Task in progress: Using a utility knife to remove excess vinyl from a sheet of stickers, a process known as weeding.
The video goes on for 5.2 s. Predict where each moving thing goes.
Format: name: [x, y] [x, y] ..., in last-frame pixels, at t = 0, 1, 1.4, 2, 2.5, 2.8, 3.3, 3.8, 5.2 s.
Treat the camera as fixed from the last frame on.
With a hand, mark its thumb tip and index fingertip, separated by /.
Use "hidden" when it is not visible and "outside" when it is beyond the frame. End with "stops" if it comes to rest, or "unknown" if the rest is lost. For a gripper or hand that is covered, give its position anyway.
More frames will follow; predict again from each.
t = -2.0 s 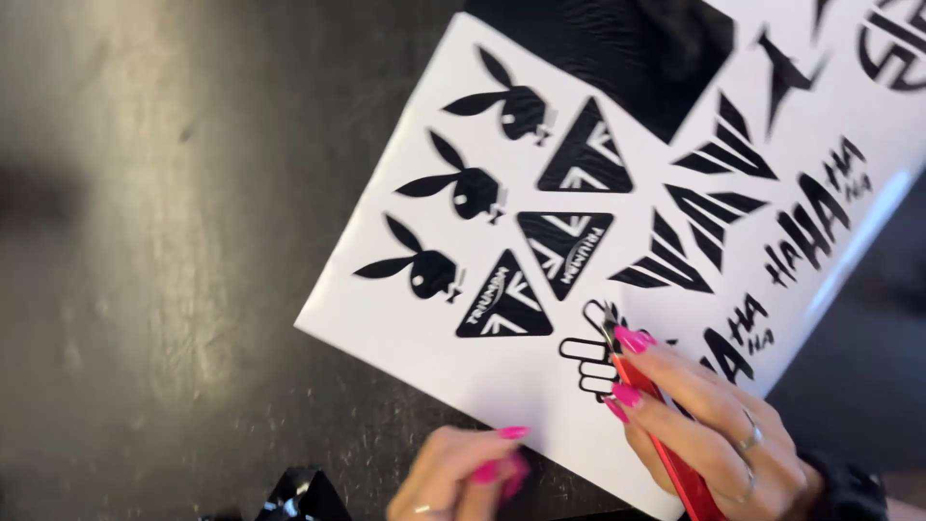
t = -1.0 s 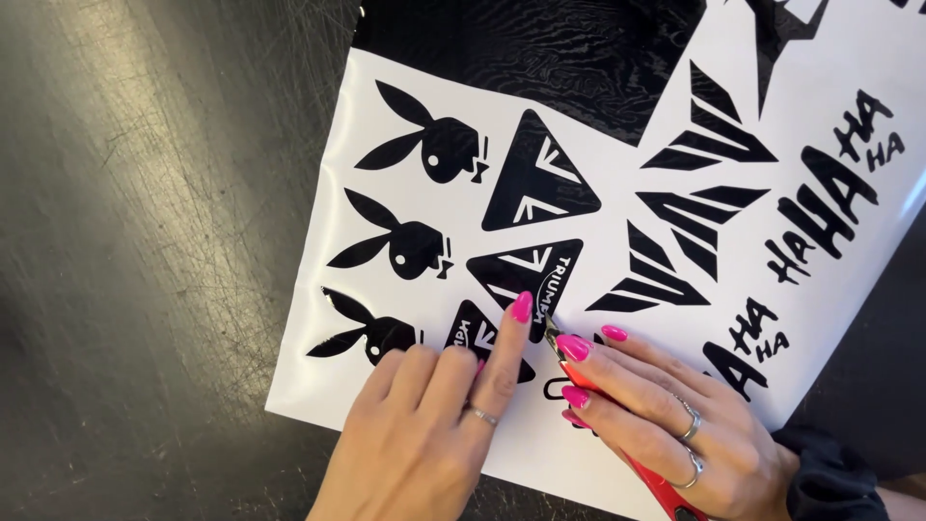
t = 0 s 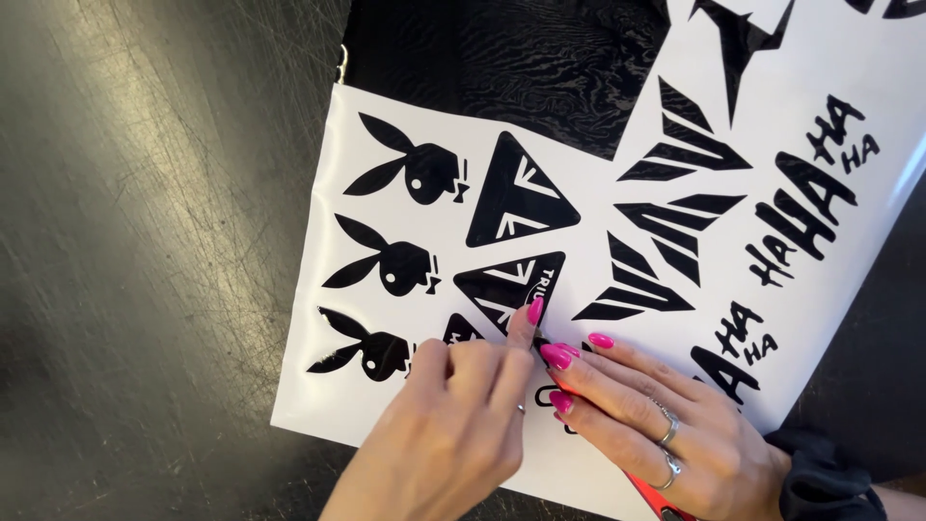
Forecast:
red utility knife: [619, 456] [925, 203] [618, 154] [629, 147] [622, 159] [626, 154] [625, 155] [625, 154] outside
left hand: [510, 383]/[532, 309] [382, 497]/[370, 401] [473, 425]/[460, 376] [452, 394]/[455, 345] [451, 388]/[455, 347] [456, 387]/[456, 345] [458, 393]/[452, 353] [460, 393]/[454, 353] outside
right hand: [592, 427]/[565, 406] outside/[896, 164] [553, 228]/[576, 181] [546, 230]/[558, 223] [543, 228]/[560, 222] [544, 231]/[563, 214] [543, 231]/[566, 201] [545, 234]/[566, 201] outside

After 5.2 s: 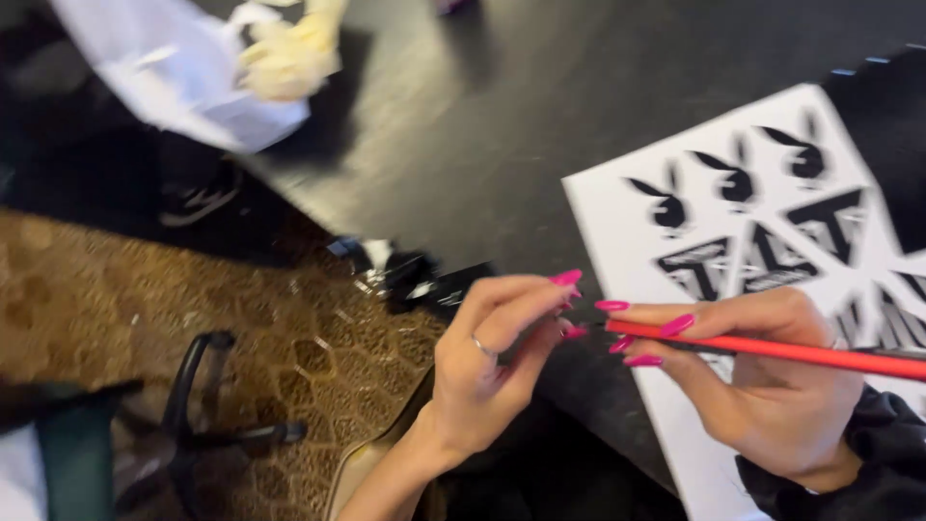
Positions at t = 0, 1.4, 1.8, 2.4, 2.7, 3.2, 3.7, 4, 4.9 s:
red utility knife: [774, 350] [472, 393] [439, 328] [458, 293] [438, 299] [432, 272] [419, 374] [391, 409] [425, 417]
crumpled clump of black vinyl scraps: [409, 279] [425, 288] [400, 291] [404, 296] [394, 298] [406, 306] [353, 316] stops
left hand: [553, 320]/[563, 287] [389, 324]/[356, 334] [379, 331]/[360, 321] [386, 327]/[355, 296] [398, 332]/[372, 299] [346, 345]/[336, 297] [257, 380]/[331, 295] [232, 439]/[321, 309] [239, 393]/[317, 305]
right hand: [646, 353]/[696, 328] [455, 367]/[427, 344] [395, 330]/[385, 307] [417, 302]/[433, 317] [402, 326]/[407, 328] [409, 291]/[450, 266] [384, 322]/[378, 318] [373, 338]/[363, 333] [390, 355]/[390, 360]

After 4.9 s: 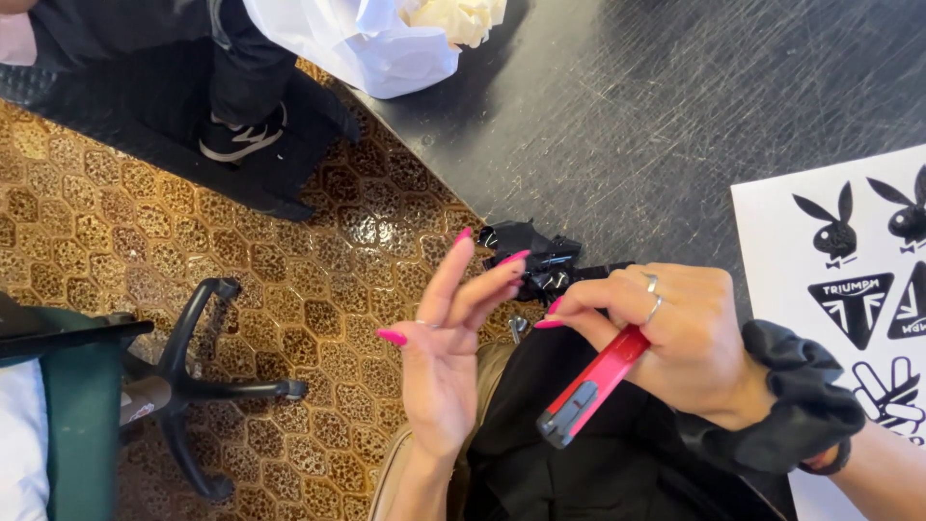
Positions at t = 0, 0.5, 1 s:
red utility knife: [600, 376] [575, 392] [585, 388]
left hand: [400, 324]/[470, 245] [417, 361]/[488, 262] [420, 381]/[488, 260]
right hand: [557, 306]/[559, 312] [556, 309]/[549, 297] [557, 307]/[554, 288]

